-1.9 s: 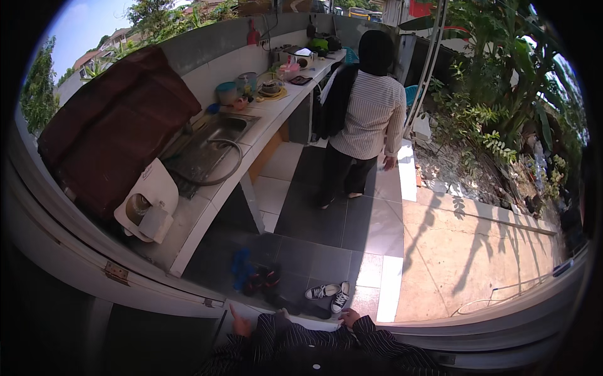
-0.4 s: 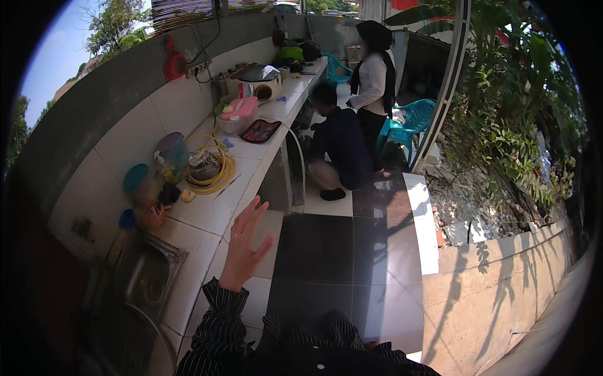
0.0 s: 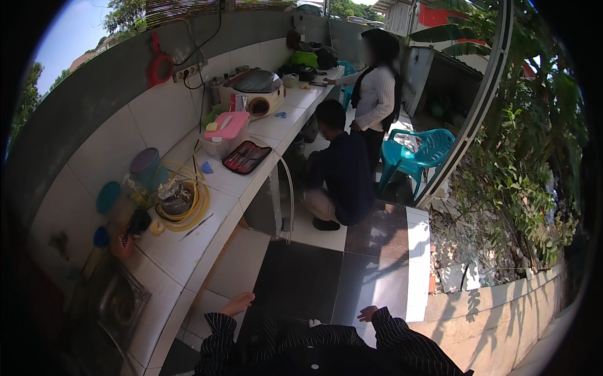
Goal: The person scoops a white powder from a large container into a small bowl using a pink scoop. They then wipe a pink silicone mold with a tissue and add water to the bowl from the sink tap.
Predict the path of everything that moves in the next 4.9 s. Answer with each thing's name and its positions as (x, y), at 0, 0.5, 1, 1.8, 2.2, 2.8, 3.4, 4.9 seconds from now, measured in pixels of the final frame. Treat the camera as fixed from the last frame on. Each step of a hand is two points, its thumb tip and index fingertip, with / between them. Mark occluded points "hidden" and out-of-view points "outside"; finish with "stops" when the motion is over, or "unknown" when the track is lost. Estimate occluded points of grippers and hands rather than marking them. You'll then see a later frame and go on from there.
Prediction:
left hand: (254, 296)/(253, 295) (246, 307)/(246, 309) (253, 272)/(255, 272) (272, 270)/(275, 269) (260, 277)/(259, 275) (255, 287)/(257, 286) (261, 250)/(261, 249) (240, 271)/(244, 277)
right hand: (360, 312)/(357, 311) (330, 242)/(327, 243) (311, 167)/(314, 160) (288, 103)/(296, 96) (287, 111)/(287, 109) (299, 101)/(297, 103) (298, 93)/(292, 93) (252, 129)/(248, 128)

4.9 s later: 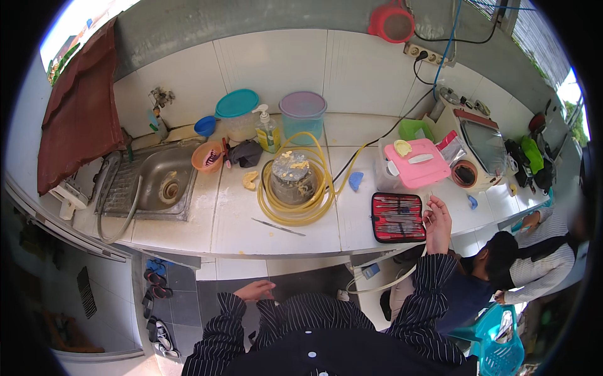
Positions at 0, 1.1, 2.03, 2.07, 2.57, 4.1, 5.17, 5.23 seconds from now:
pink dental mold with purple handle: (211, 157) (211, 157) (212, 161) (212, 160) (201, 145) (193, 139) (197, 147) (197, 147)
left hand: (272, 285)/(273, 286) (321, 271)/(320, 275) (181, 270)/(190, 275) (179, 269)/(188, 273) (156, 222)/(160, 231) (158, 197)/(163, 204) (177, 184)/(184, 189) (177, 184)/(184, 189)
right hand: (434, 205)/(431, 197) (433, 202)/(427, 199) (232, 155)/(235, 156) (232, 155)/(234, 157) (231, 151)/(230, 147) (226, 148)/(223, 139) (227, 151)/(228, 145) (228, 151)/(229, 146)

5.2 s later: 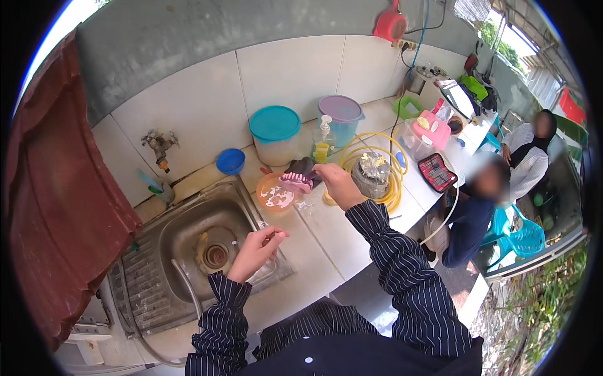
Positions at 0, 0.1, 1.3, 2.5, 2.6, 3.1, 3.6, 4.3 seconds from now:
pink dental mold with purple handle: (297, 181) (295, 181) (285, 182) (285, 178) (276, 178) (210, 241) (208, 213) (223, 224)
left hand: (283, 237)/(286, 239) (283, 237)/(287, 238) (265, 255)/(272, 259) (252, 268)/(259, 272) (246, 271)/(254, 274) (222, 286)/(231, 289) (209, 270)/(219, 272) (195, 242)/(205, 237)
right hand: (320, 174)/(318, 167) (321, 174)/(318, 168) (314, 164)/(313, 166) (305, 169)/(306, 168) (300, 169)/(301, 169) (246, 191)/(241, 204) (233, 207)/(231, 198) (248, 218)/(247, 214)

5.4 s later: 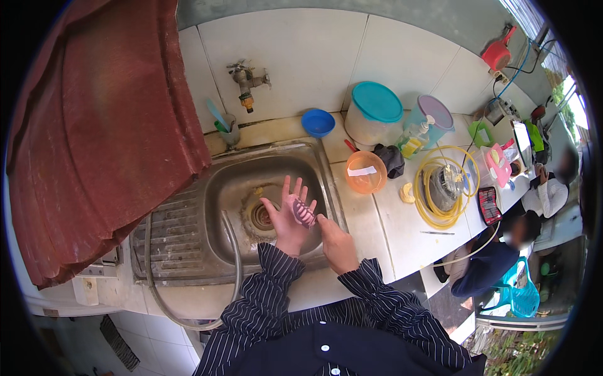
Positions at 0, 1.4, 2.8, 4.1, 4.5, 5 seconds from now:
pink dental mold with purple handle: (303, 213) (314, 186) (309, 214) hidden (330, 208) (320, 197)
left hand: (258, 198)/(286, 177) (269, 186)/(288, 173) (276, 189)/(300, 174) (354, 227)/(355, 222) (325, 192)/(334, 191) (302, 176)/(319, 174)
right hand: (326, 231)/(322, 215) (345, 211)/(339, 186) (336, 236)/(328, 211) (354, 220)/(351, 210) (400, 168)/(407, 167) (410, 150)/(414, 150)

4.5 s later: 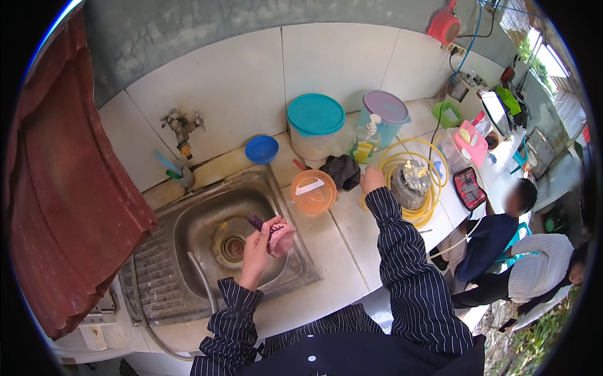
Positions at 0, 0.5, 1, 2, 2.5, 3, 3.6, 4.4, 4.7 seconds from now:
pink dental mold with purple handle: (278, 237) (265, 229) (262, 229) (232, 235) (223, 236) (210, 236) (216, 240) (200, 268) (192, 275)
small orange bowl: (313, 192) (313, 192) (313, 192) (313, 192) (313, 192) (313, 192) (313, 192) (279, 207) (258, 230)
left hand: (267, 224)/(280, 219) (242, 213)/(262, 206) (237, 216)/(257, 206) (200, 231)/(220, 212) (193, 237)/(209, 216) (208, 236)/(214, 226) (211, 240)/(214, 232) (193, 268)/(200, 261) (185, 274)/(190, 267)
right hand: (357, 174)/(365, 171) (362, 154)/(367, 153) (351, 150)/(354, 142) (248, 231)/(250, 224) (239, 257)/(230, 242) (298, 222)/(293, 216) (339, 206)/(333, 204) (297, 217)/(288, 201) (276, 235)/(271, 213)

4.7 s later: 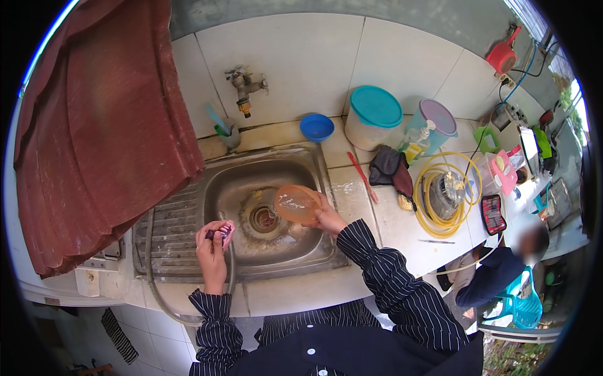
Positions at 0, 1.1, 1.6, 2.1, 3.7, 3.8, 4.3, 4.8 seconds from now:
pink dental mold with purple handle: (224, 234) (235, 228) (231, 229) (199, 267) (229, 244) (230, 243) (225, 235) (238, 230)
small orange bowl: (298, 204) (298, 203) (329, 221) (350, 185) (345, 192) stops
white tissue: hidden hidden hidden hidden (133, 366) (149, 351) (236, 245) (282, 218)
left hand: (218, 231)/(223, 225) (227, 225)/(234, 221) (221, 228)/(228, 219) (175, 270)/(183, 251) (206, 242)/(220, 226) (205, 241)/(219, 224) (208, 232)/(227, 215) (207, 230)/(224, 212)
right hand: (314, 213)/(312, 191) (312, 208)/(301, 196) (343, 218)/(327, 205) (367, 194)/(367, 183) (141, 362)/(118, 339) (153, 343)/(132, 313) (251, 255)/(242, 243) (287, 215)/(289, 211)

